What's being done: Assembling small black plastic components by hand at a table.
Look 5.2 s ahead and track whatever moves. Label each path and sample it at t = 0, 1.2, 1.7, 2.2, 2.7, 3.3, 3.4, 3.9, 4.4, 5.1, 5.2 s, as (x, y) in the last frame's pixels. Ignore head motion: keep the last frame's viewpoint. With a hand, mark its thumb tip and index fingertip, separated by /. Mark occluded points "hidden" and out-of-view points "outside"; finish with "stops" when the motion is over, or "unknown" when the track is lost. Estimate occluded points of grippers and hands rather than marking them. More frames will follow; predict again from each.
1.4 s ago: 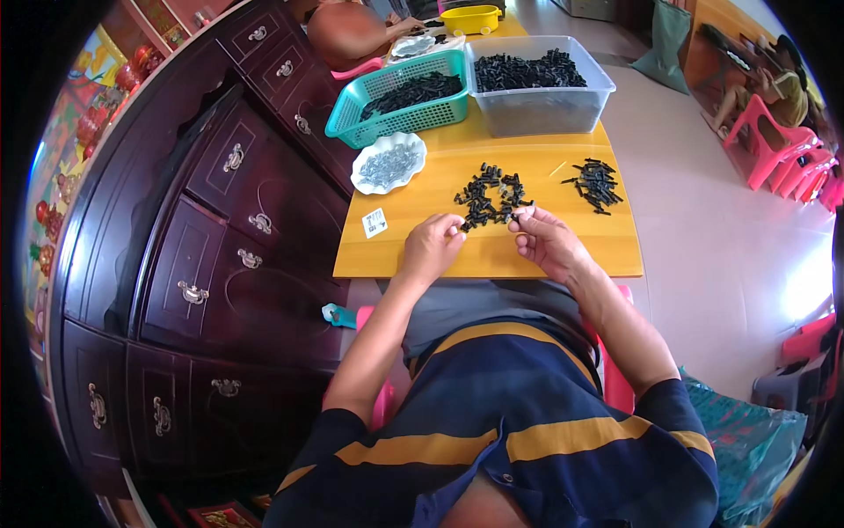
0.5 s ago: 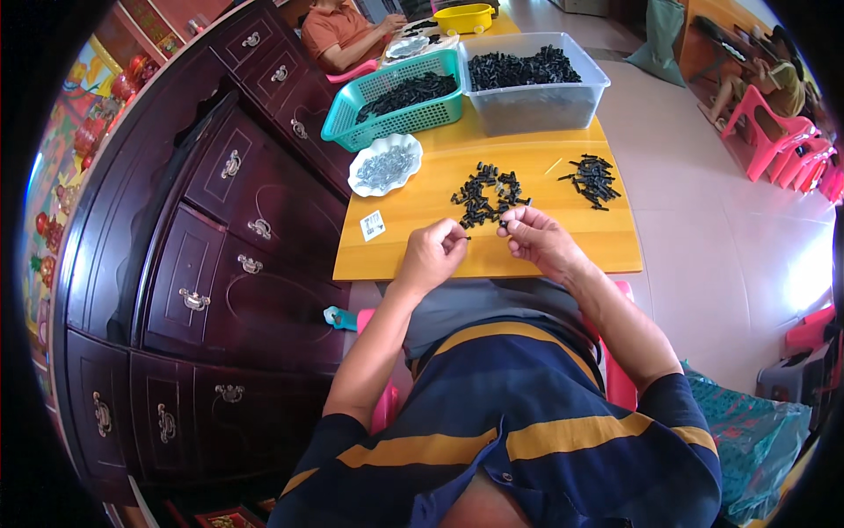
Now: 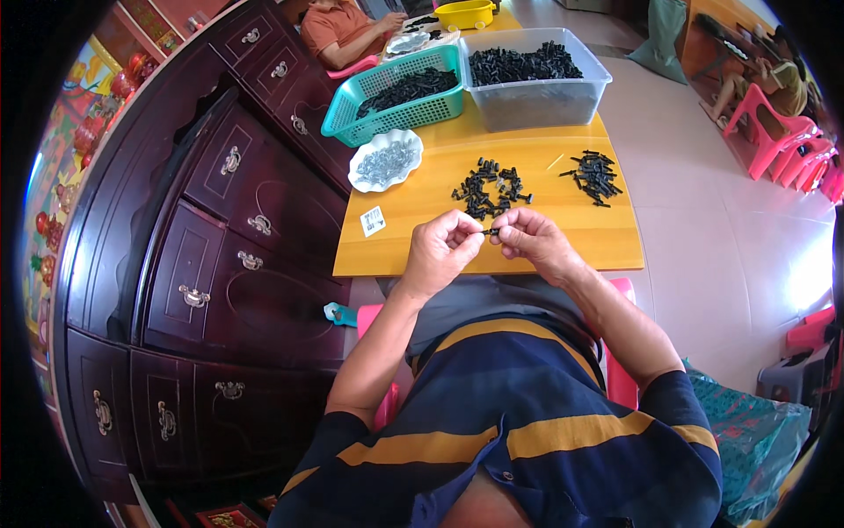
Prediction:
small black plastic tube: (494, 231) (492, 242) (490, 250) (493, 245) (492, 247) (494, 245) (492, 250) (493, 253) (482, 244) hidden hidden
left hand: (479, 238)/(477, 232) (482, 266)/(486, 239) (485, 263)/(493, 239) (486, 258)/(481, 252) (487, 259)/(482, 252) (498, 268)/(497, 225) (502, 272)/(499, 225) (502, 269)/(499, 237) (491, 255)/(482, 240) (480, 263)/(481, 255) (476, 264)/(479, 257)
right hand: (503, 228)/(498, 227) (502, 235)/(494, 234) (499, 243)/(489, 242) (500, 244)/(494, 240) (500, 244)/(492, 242) (501, 236)/(490, 228) (499, 242)/(489, 229) (499, 245)/(487, 233) (534, 197)/(518, 202) stops

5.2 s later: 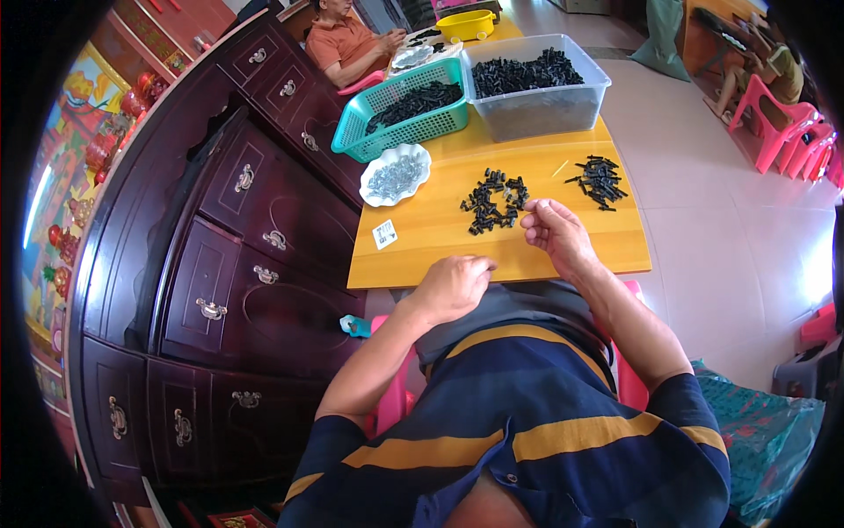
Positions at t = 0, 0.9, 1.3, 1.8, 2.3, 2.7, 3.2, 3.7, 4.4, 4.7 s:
small black plastic tube: hidden (475, 231) (476, 232) (489, 237) (510, 235) (528, 212) (540, 207) stops
left hand: (487, 272)/(490, 265) (459, 232)/(461, 222) (473, 237)/(473, 228) (487, 241)/(485, 235) (507, 237)/(509, 228) (495, 199)/(494, 196) (508, 192)/(505, 192) (502, 191)/(502, 193) (500, 196)/(496, 195) (501, 186)/(501, 183)
right hand: (543, 201)/(528, 207) (536, 208)/(524, 216) (533, 210)/(524, 217) (520, 225)/(513, 229) (517, 227)/(514, 234) (540, 202)/(538, 207) (552, 192)/(543, 197) (550, 194)/(542, 199) (546, 196)/(538, 202) (544, 197)/(536, 203)

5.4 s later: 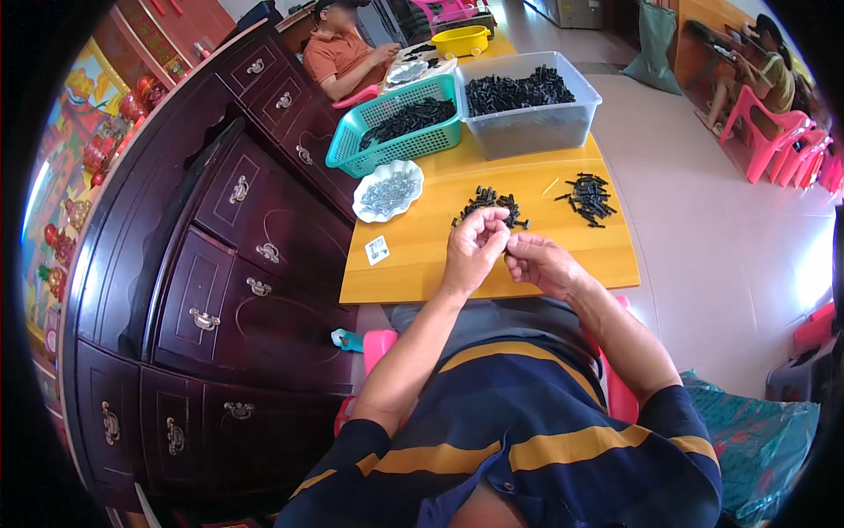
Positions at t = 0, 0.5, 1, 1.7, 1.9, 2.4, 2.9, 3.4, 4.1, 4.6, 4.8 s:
left hand: (506, 232)/(507, 215) (503, 243)/(503, 227) (503, 249)/(502, 246) (504, 252)/(502, 248) (507, 252)/(502, 248) (500, 244)/(497, 246) (501, 243)/(495, 244) (485, 223)/(481, 227) (483, 228)/(485, 223) (496, 253)/(498, 248) (496, 254)/(497, 251)

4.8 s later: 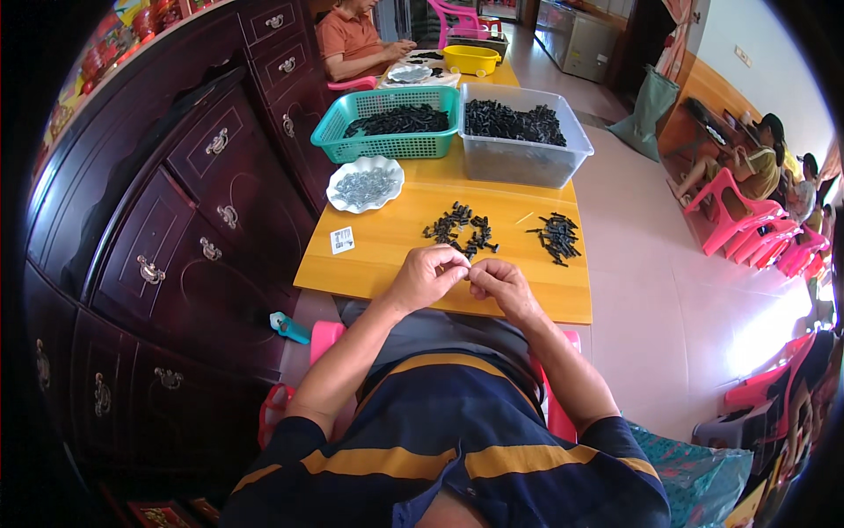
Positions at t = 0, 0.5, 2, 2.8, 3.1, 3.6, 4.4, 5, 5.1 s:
small black plastic tube: hidden (476, 271) (479, 258) (479, 262) (476, 270) (498, 248) stops
left hand: (464, 270)/(466, 267) (469, 273)/(468, 272) (462, 255)/(460, 256) (471, 261)/(466, 260) (471, 274)/(466, 272) (440, 261)/(439, 258) (449, 264)/(450, 258) stops
right hand: (473, 270)/(469, 280) (481, 261)/(475, 267) (488, 257)/(475, 256) (488, 258)/(485, 259) (484, 265)/(482, 265) (510, 249)/(501, 244) stops

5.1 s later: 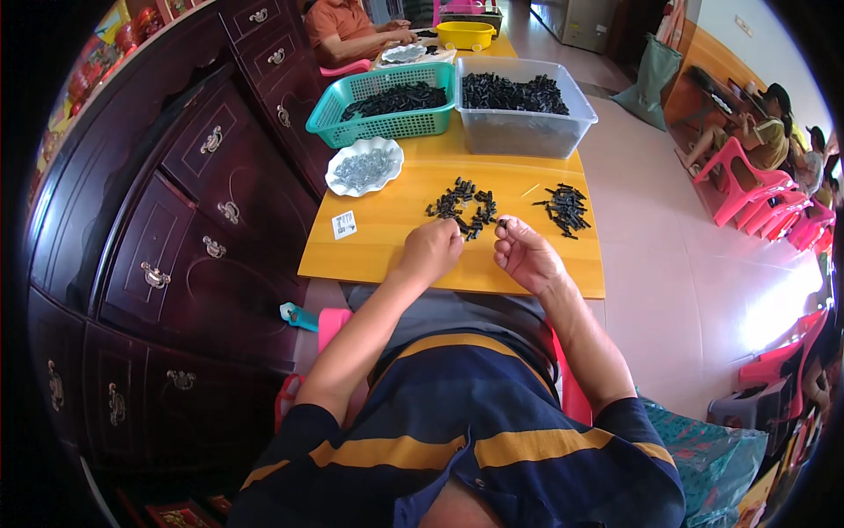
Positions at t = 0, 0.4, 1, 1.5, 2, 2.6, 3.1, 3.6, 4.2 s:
small black plastic tube: (502, 223) (497, 227) (483, 238) (479, 242) stops
left hand: (458, 237)/(454, 238) (462, 242)/(463, 239) (468, 236)/(468, 231) (468, 244)/(469, 237) (467, 248)/(466, 241) (471, 251)/(470, 240) (471, 250)/(468, 245) (472, 252)/(469, 250) (475, 253)/(469, 243)
right hand: (514, 222)/(503, 220) (508, 226)/(500, 223) (493, 237)/(489, 234) (486, 244)/(484, 238) (481, 247)/(481, 242) (488, 241)/(483, 236) (487, 240)/(481, 237) stops

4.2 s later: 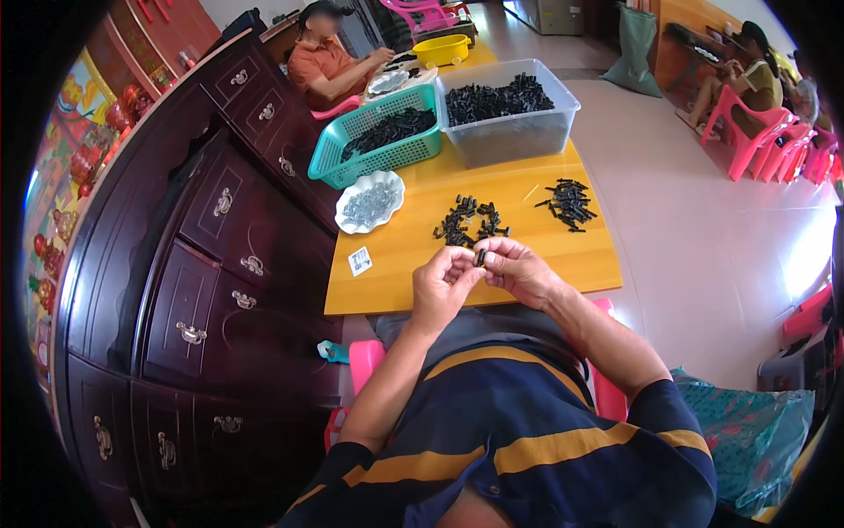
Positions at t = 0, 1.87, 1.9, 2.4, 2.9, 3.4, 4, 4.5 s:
left hand: (481, 268)/(473, 259) (484, 284)/(482, 257) (484, 285)/(482, 256) (486, 281)/(485, 258) (483, 275)/(485, 258) (483, 279)/(485, 258) (485, 275)/(490, 255) (476, 268)/(477, 265)
right hand: (488, 255)/(480, 248) (484, 263)/(477, 272) stops

